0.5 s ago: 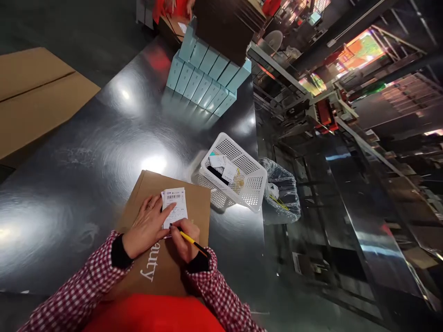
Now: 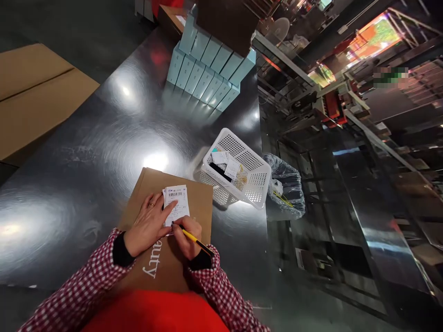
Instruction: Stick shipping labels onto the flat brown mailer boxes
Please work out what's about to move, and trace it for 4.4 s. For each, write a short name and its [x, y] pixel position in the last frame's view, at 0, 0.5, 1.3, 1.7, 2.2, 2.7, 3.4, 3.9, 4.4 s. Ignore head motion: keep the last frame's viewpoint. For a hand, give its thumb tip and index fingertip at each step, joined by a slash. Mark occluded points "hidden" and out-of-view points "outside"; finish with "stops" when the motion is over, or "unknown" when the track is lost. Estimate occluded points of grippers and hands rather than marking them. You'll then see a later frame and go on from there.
strip of white shipping labels: [176, 207] [176, 207] [176, 207] [176, 207] [176, 207] [176, 214] [177, 231] [178, 238] [160, 228]
yellow and black pen: [193, 239] [199, 243] [197, 240] [197, 239] [197, 237] [204, 218] [205, 215] [190, 226] hidden
left hand: [167, 222]/[177, 202] [168, 223]/[177, 202] [167, 223]/[177, 202] [167, 223]/[177, 202] [168, 224]/[177, 202] [168, 220]/[174, 201] [164, 223]/[152, 196] [176, 263]/[171, 242] [163, 231]/[158, 216]
right hand: [177, 225]/[174, 230] [182, 225]/[179, 228] [180, 224]/[177, 229] [181, 224]/[178, 229] [183, 223]/[179, 228] [195, 210]/[192, 204] [214, 227]/[206, 219] [193, 247]/[187, 236] [253, 184]/[253, 175]

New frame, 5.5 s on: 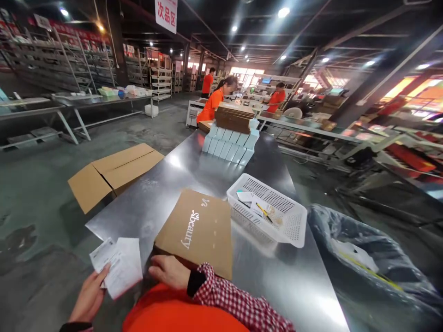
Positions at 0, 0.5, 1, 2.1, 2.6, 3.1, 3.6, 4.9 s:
strip of white shipping labels: [119, 266] [109, 301] [139, 290] [152, 252] [161, 277] [176, 286] [174, 274] [182, 258]
white shipping label: hidden hidden hidden hidden [182, 238] [188, 247] [198, 229] hidden
left hand: [115, 264]/[114, 262] [104, 298]/[109, 299] [138, 288]/[141, 288] [150, 261]/[156, 256] [173, 265]/[175, 263] [188, 262]/[185, 272] [187, 252]/[186, 263] [179, 249]/[177, 257]
right hand: [149, 269]/[147, 263] [121, 291]/[115, 300] [170, 300]/[163, 317] [168, 245]/[165, 252] [183, 266]/[178, 257] [203, 236]/[198, 243] [201, 229]/[202, 226] unknown

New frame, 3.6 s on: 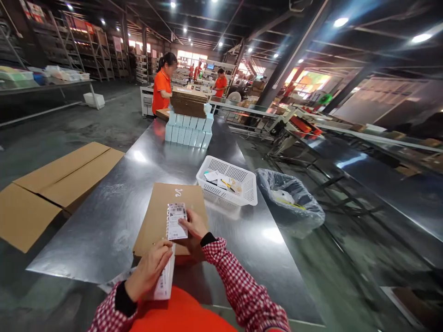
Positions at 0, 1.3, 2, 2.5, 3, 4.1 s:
strip of white shipping labels: [162, 279] [167, 259] [161, 240] [150, 271] [132, 253] [136, 236]
flat brown mailer box: [172, 219] hidden [239, 251] stops
white shipping label: [177, 221] hidden [237, 251] stops
white shipping label: hidden hidden hidden hidden [207, 221] [178, 221]
left hand: [171, 251]/[171, 261] [162, 252]/[161, 261] [156, 262]/[158, 255] [147, 272]/[143, 251] [118, 264]/[128, 252] [128, 266]/[142, 259]

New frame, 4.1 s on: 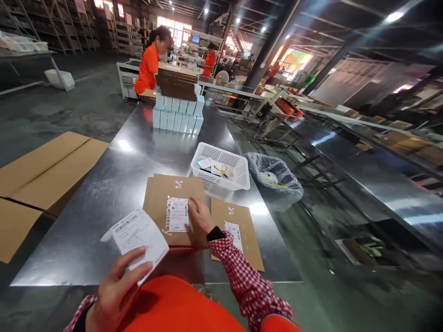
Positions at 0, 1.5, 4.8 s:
strip of white shipping labels: [138, 242] [221, 269] hidden
left hand: [133, 276]/[149, 266] [223, 239]/[211, 251] unknown
right hand: [189, 202]/[184, 202] [225, 240]/[225, 243] [250, 192]/[246, 194]

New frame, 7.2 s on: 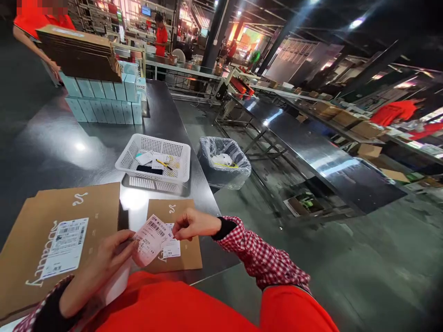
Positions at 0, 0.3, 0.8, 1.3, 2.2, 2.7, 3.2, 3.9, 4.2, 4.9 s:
strip of white shipping labels: [119, 279] [118, 281] [143, 248] hidden hidden outside outside outside outside outside
flat brown mailer box: [64, 243] [64, 243] [64, 243] [64, 243] [64, 243] [71, 237] [175, 232] [134, 277] stops
white shipping label: [172, 243] [172, 243] [172, 243] [172, 243] [172, 243] [172, 243] [180, 235] [129, 287] stops
white paper slip with barcode: [152, 240] [152, 240] [162, 208] [146, 191] [150, 193] [136, 198] stops
white shipping label: hidden hidden hidden hidden hidden hidden hidden outside outside [58, 252]
left hand: [137, 242]/[138, 244] [137, 241]/[137, 246] [159, 219]/[160, 218] [155, 199]/[157, 201] [165, 203]/[162, 203] [14, 302]/[25, 283] unknown
right hand: [176, 239]/[174, 239] [175, 238]/[174, 238] [161, 219]/[161, 219] [158, 199]/[157, 200] [169, 241]/[167, 227] [114, 247]/[122, 234] [201, 242]/[199, 233] outside outside [60, 236]/[69, 234]

